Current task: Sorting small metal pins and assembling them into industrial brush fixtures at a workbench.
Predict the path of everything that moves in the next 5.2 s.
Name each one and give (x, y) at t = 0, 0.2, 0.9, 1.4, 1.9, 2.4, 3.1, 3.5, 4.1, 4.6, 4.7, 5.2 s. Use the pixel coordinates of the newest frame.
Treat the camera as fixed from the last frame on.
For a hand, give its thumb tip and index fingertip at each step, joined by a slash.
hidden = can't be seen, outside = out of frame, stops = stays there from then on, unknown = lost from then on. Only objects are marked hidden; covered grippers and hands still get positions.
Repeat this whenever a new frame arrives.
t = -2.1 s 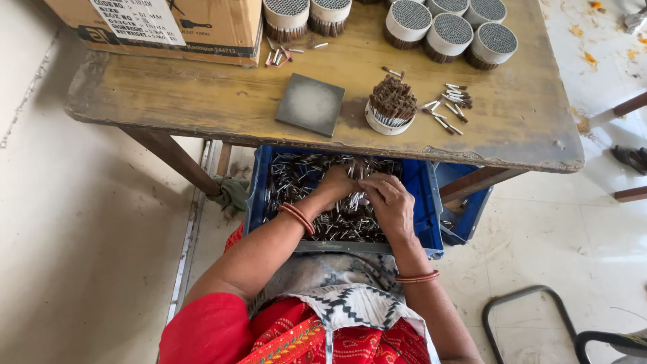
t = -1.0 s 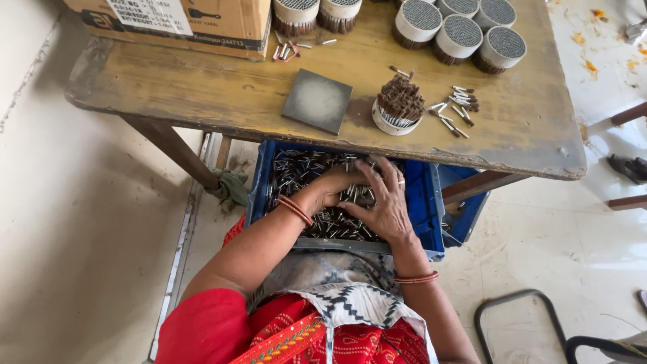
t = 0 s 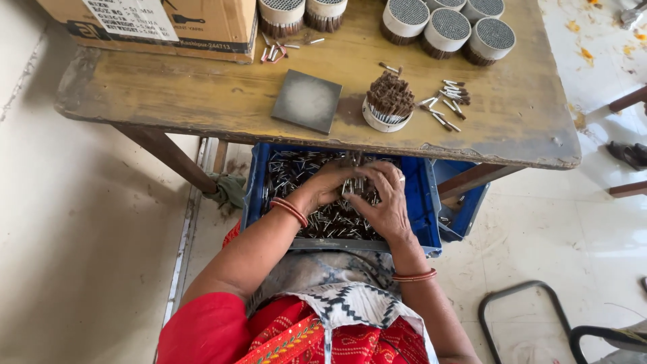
bundle of brown-bristled metal pins: (355, 178) (356, 182) (373, 178) (362, 168) (351, 169) (354, 170) (358, 178) stops
left hand: (363, 172)/(367, 164) (370, 197)/(376, 192) (380, 195)/(380, 162) (368, 186)/(365, 166) (364, 168)/(366, 162) (365, 180)/(369, 167) (369, 197)/(376, 181) (369, 195)/(378, 181) (369, 193)/(368, 180) (369, 189)/(369, 182) (369, 187)/(371, 178) (368, 164)/(373, 163)
right hand: (348, 197)/(359, 169) (352, 202)/(357, 161) (385, 169)/(383, 165) (369, 177)/(378, 163) (359, 184)/(364, 177) (365, 182)/(363, 170) (350, 200)/(355, 161) (346, 199)/(357, 158) (362, 181)/(363, 172) (364, 185)/(358, 177) (366, 187)/(359, 178) (375, 179)/(375, 168)

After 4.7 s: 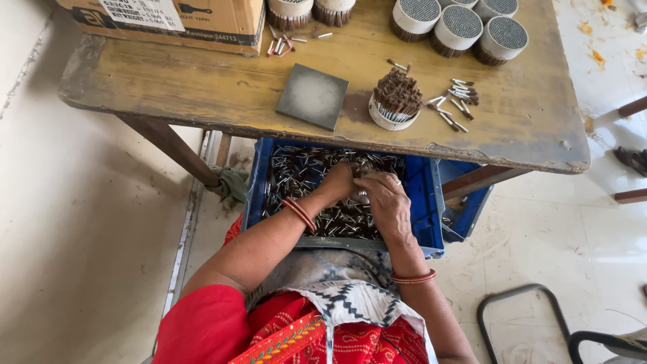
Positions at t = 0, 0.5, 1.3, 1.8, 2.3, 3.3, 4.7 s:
bundle of brown-bristled metal pins: (360, 179) (359, 175) (356, 172) (359, 167) (359, 168) (358, 165) (362, 171)
left hand: (371, 187)/(373, 178) (370, 164)/(374, 163) (369, 167)/(369, 163) (371, 179)/(373, 166) (370, 188)/(365, 167) (373, 176)/(374, 165) (371, 178)/(369, 157)
right hand: (367, 187)/(360, 179) (376, 179)/(377, 169) (366, 183)/(369, 175) (365, 182)/(378, 161) (371, 179)/(374, 171) (376, 180)/(381, 172) (363, 186)/(367, 171)

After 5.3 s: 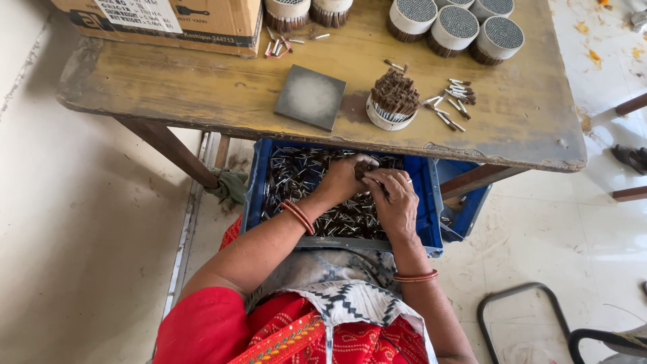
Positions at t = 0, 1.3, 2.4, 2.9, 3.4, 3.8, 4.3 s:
left hand: (372, 187)/(374, 162) (381, 190)/(381, 168) (371, 183)/(369, 164) (366, 167)/(369, 160) (370, 195)/(378, 179) (367, 180)/(368, 155) (378, 187)/(379, 173)
right hand: (368, 181)/(371, 173) (392, 169)/(395, 166) (371, 179)/(374, 172) (366, 183)/(372, 170) (351, 202)/(357, 161) (363, 178)/(369, 163) (388, 169)/(390, 164)

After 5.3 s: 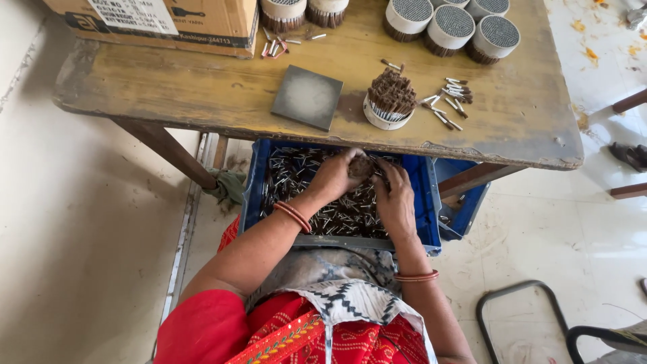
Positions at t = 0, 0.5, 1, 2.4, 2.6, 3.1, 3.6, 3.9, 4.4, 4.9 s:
bundle of brown-bristled metal pins: (361, 169) (372, 184) (368, 176) (358, 76) (358, 78) (372, 92) (376, 95) (368, 90) (376, 95) (370, 95)
left hand: (366, 180)/(363, 156) (373, 204)/(382, 155) (374, 186)/(371, 172) (372, 74)/(379, 70) (379, 89)/(385, 80) (384, 109)/(385, 80) (388, 115)/(393, 82) (379, 84)/(382, 76) (388, 90)/(388, 96) (383, 96)/(384, 91)
right hand: (374, 179)/(381, 158) (365, 197)/(373, 179) (377, 180)/(381, 170) (414, 71)/(411, 47) (380, 88)/(374, 52) (366, 104)/(377, 52) (397, 93)/(397, 77) (416, 103)/(418, 93) (403, 122)/(405, 113) (386, 97)/(395, 54)

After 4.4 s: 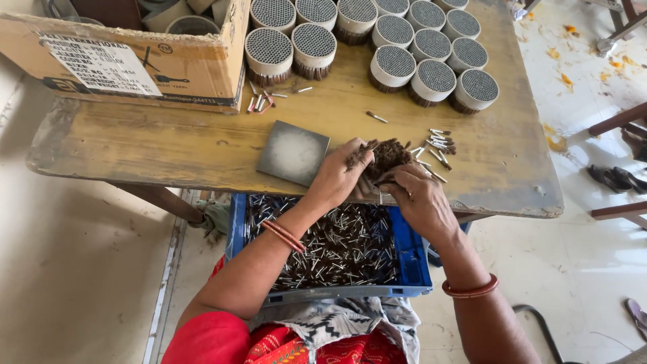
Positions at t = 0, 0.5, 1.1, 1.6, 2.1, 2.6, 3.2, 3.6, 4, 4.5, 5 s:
white round holder filled with bristle pins: (386, 165) (386, 165) (381, 165) (386, 163) (386, 167) (395, 177) stops
left hand: (370, 154)/(370, 158) (365, 160)/(366, 154) (388, 204)/(372, 130) (389, 196)/(384, 128) (392, 198)/(378, 128) (368, 232)/(356, 220) (352, 244)/(335, 195) (369, 248)/(341, 199) (363, 246)/(359, 240) (362, 225)/(369, 226) (366, 251)/(359, 246)
right hand: (386, 187)/(388, 178) (367, 175)/(374, 133) (396, 184)/(389, 174) (395, 182)/(390, 175) (363, 206)/(389, 142) (429, 208)/(412, 208) (354, 282)/(372, 290) (357, 285)/(371, 291) (373, 254)/(377, 248) (381, 229)/(382, 219) (359, 250)/(365, 223)

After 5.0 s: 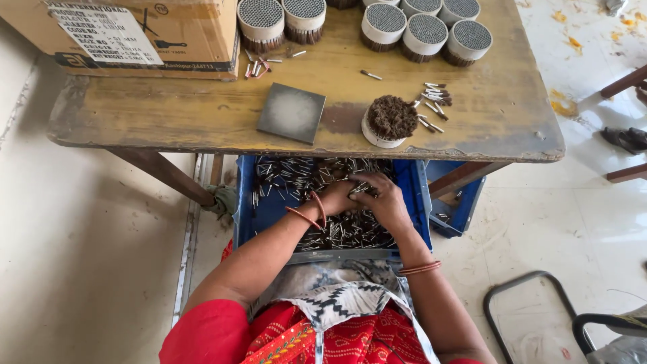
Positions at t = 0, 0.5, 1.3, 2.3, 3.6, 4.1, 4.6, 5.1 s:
bundle of brown-bristled metal pins: (358, 189) (348, 185) (347, 184) (347, 185) (345, 180) (343, 179) (347, 182) (340, 181)
left hand: (365, 207)/(359, 204) (357, 165)/(363, 167) (358, 170)/(362, 178) (362, 197)/(371, 184) (359, 185)/(366, 182) (355, 188)/(359, 180) (350, 190)/(354, 180) (352, 168)/(357, 164)
right hand: (355, 195)/(360, 169) (355, 186)/(355, 176) (354, 190)/(353, 181) (340, 204)/(342, 163) (335, 200)/(346, 160) (348, 183)/(347, 174) (346, 186)/(345, 171) (353, 178)/(354, 170)

